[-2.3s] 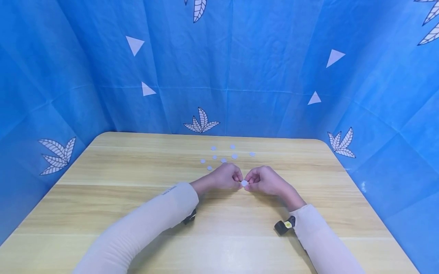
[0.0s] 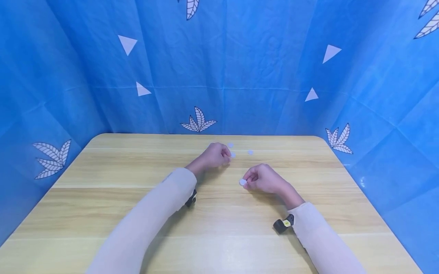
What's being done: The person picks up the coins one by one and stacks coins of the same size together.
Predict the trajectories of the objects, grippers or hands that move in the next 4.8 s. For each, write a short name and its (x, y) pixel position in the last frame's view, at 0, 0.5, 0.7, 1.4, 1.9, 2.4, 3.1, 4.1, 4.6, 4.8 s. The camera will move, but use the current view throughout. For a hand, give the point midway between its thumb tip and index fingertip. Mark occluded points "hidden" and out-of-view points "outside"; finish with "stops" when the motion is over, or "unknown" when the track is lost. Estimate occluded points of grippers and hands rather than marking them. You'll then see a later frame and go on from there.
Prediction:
left hand: (227, 159) (227, 149) (228, 146) (229, 145) (229, 145) (230, 146) (229, 147) (228, 145) (226, 142) (225, 143)

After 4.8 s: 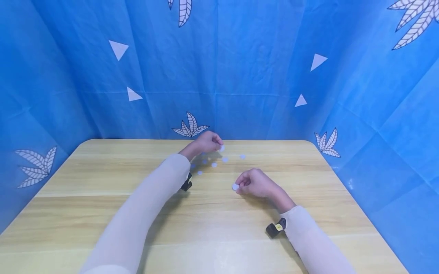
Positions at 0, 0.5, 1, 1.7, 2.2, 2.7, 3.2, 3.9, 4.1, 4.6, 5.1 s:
silver coin: (222, 148) (219, 152) (221, 158) (220, 167) (221, 174) (223, 179) (228, 182) (233, 185) stops
left hand: (218, 147) (215, 151) (217, 156) (216, 166) (217, 172) (219, 177) (223, 181) (228, 185) stops

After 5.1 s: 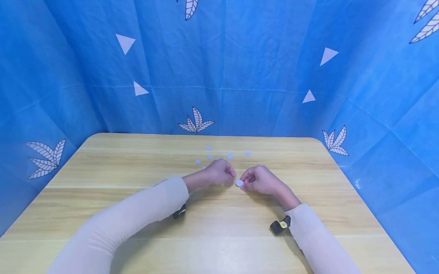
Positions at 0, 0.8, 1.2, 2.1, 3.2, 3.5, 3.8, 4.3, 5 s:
left hand: (232, 181) (234, 186) (235, 186) (235, 186) (229, 169) (221, 160) (215, 153) (208, 145) (206, 147)

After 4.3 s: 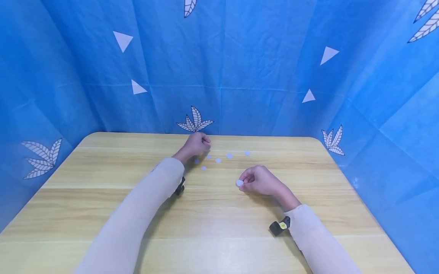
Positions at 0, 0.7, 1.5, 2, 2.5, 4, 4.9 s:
silver coin: hidden (208, 147) (208, 148) (208, 145) (207, 143) (214, 149) (220, 156)
left hand: (207, 145) (205, 146) (205, 148) (204, 145) (203, 142) (210, 148) (217, 155)

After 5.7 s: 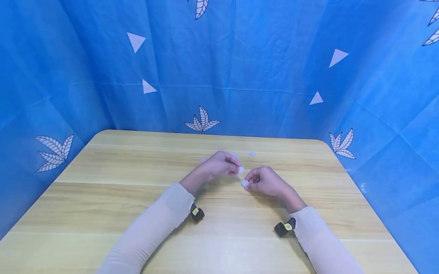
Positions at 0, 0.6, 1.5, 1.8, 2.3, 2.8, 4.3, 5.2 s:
silver coin: (241, 170) (242, 177) (245, 182) (244, 182) (240, 182) (237, 183) (232, 183) (232, 183)
left hand: (237, 170) (239, 177) (240, 182) (240, 182) (237, 182) (233, 182) (230, 174) (232, 158)

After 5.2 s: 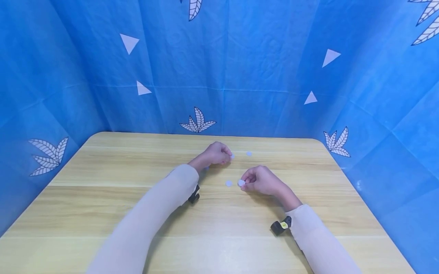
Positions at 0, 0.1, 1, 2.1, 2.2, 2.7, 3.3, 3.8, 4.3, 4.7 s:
silver coin: (232, 156) (232, 156) (232, 156) (231, 156) (231, 156) (231, 156) (232, 154) (232, 163) (238, 173) (239, 177)
left hand: (228, 159) (228, 158) (230, 156) (228, 157) (228, 157) (229, 156) (227, 153) (229, 161) (234, 171) (235, 176)

